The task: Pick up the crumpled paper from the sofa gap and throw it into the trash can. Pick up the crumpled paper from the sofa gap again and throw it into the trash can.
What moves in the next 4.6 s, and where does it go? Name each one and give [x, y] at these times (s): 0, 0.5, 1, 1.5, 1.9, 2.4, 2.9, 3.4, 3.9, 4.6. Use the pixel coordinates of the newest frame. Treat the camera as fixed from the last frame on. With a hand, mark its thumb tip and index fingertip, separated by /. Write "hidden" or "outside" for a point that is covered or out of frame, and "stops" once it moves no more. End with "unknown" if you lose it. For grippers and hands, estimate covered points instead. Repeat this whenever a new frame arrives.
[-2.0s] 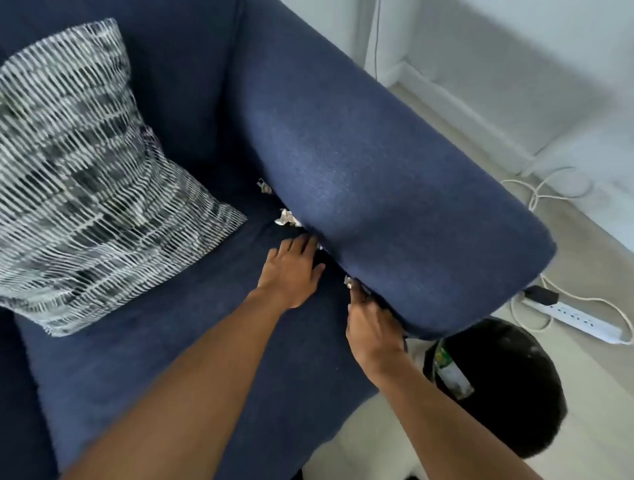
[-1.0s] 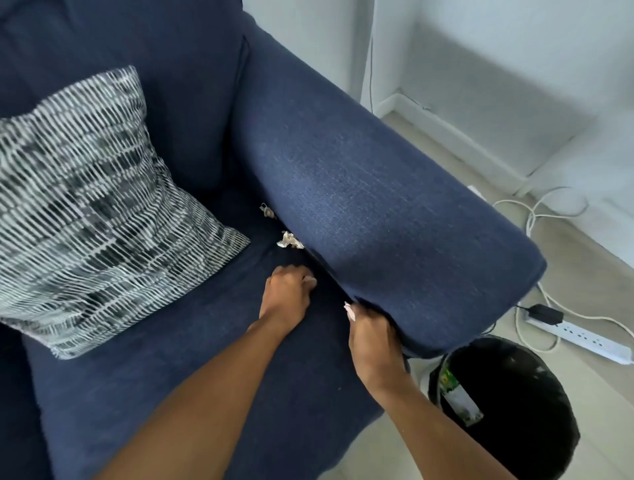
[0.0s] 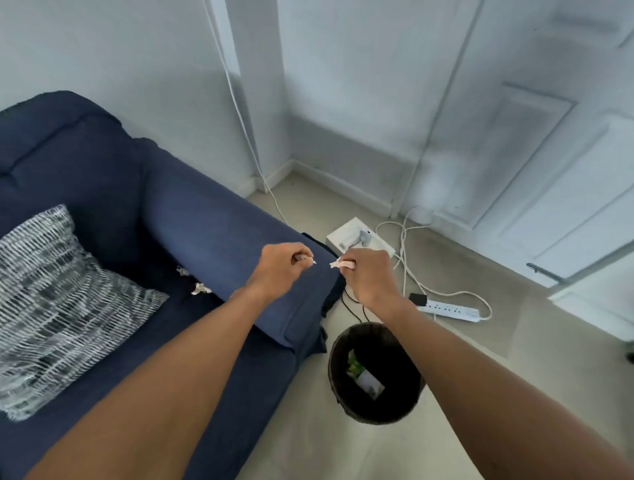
crumpled paper scrap: [342, 264] [425, 316] [395, 347] [384, 357] hidden hidden hidden hidden hidden hidden
crumpled paper scrap: [305, 259] [379, 300] [361, 326] [372, 334] hidden hidden hidden hidden hidden hidden
left hand: [308, 262]/[311, 263] [386, 304]/[384, 302] [366, 330]/[366, 330] [382, 339]/[380, 328] [379, 338]/[373, 307] [342, 280]/[336, 253] [177, 257]/[166, 231] [132, 276]/[124, 255] [167, 278]/[161, 262] [179, 277]/[182, 271]
right hand: [343, 267]/[338, 264] [425, 320]/[417, 317] [399, 352]/[405, 338] [402, 339]/[409, 326] [401, 336]/[409, 321] [359, 285]/[374, 262] [212, 246]/[231, 212] [148, 275]/[161, 248] [180, 294]/[180, 276] [197, 286]/[197, 289]

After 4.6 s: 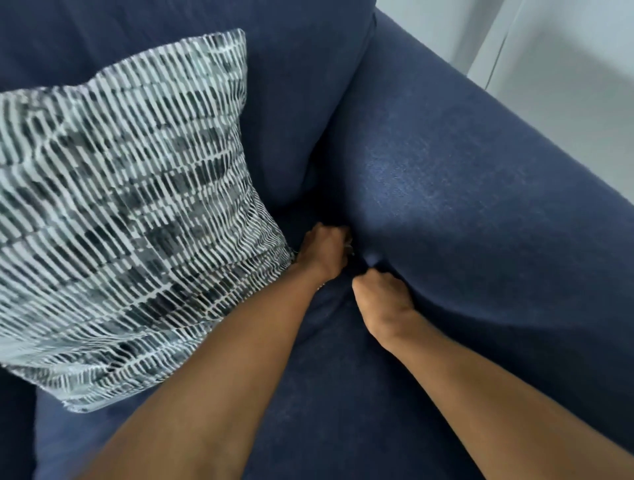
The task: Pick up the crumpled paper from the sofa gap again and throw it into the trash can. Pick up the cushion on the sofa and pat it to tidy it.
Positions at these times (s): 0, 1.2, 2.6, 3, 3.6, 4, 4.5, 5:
crumpled paper scrap: [348, 245] hidden outside outside outside hidden hidden hidden
left hand: [341, 252]/[346, 243] outside outside outside outside outside unknown

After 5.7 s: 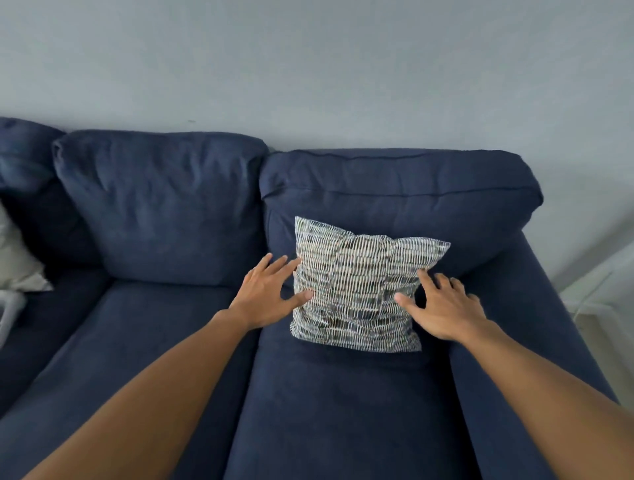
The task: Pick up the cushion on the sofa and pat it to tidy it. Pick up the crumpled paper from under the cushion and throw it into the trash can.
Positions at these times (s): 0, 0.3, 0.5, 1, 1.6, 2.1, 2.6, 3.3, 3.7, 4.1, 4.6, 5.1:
black and white patterned cushion: [359, 287] [359, 287] [360, 284] [357, 284] [361, 290] [359, 377] [356, 412] [353, 413] [353, 420] stops
left hand: [311, 293]/[297, 256] [325, 290]/[302, 256] [330, 281]/[304, 255] [317, 273]/[304, 262] [321, 266]/[312, 259] [317, 329]/[306, 347] [315, 367]/[294, 378] [309, 379]/[285, 370] [322, 346]/[303, 329] [328, 302]/[310, 285] [336, 303]/[318, 289] [340, 292]/[326, 291]
right hand: [397, 294]/[421, 267] [395, 292]/[424, 270] [390, 291]/[423, 276] [384, 291]/[413, 282] [394, 286]/[411, 280] [405, 349]/[419, 352] [400, 387]/[409, 393] [401, 397]/[422, 394] [401, 365]/[422, 347] [392, 318]/[415, 300] [378, 312]/[400, 301] [367, 304]/[380, 300]

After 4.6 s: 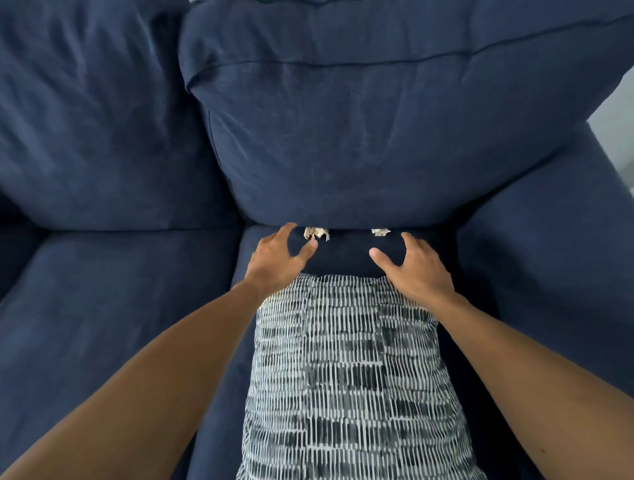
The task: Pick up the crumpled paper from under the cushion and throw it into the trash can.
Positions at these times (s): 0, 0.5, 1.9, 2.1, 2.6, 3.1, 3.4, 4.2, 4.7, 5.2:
crumpled paper scrap: [316, 234] [316, 231] [339, 222] [376, 220] outside outside outside outside outside outside
crumpled paper scrap: [380, 232] [380, 232] [425, 231] [477, 236] outside outside outside outside outside hidden
left hand: [314, 241]/[292, 224] [325, 226]/[309, 225] [343, 223]/[337, 222] [382, 221]/[375, 220] outside outside outside outside outside outside
right hand: [373, 250]/[406, 232] [362, 238]/[380, 231] [424, 228]/[426, 233] [481, 236]/[480, 226] outside outside outside outside outside outside

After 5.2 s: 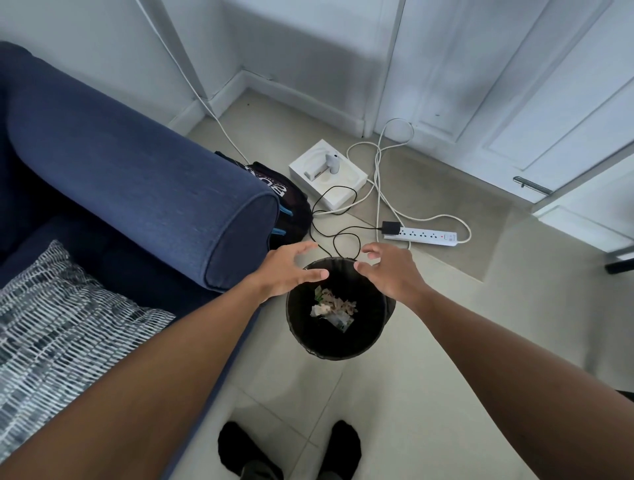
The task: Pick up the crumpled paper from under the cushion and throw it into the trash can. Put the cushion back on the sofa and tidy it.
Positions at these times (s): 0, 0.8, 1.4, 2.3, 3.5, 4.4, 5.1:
black and white patterned cushion: [64, 332] [64, 332] [64, 332] [64, 332] [47, 365] outside outside
left hand: [327, 273]/[315, 240] [205, 185]/[202, 173] outside outside outside outside outside
right hand: [356, 262]/[363, 248] [254, 176]/[282, 169] outside/[27, 145] outside [9, 306]/[76, 276] outside outside

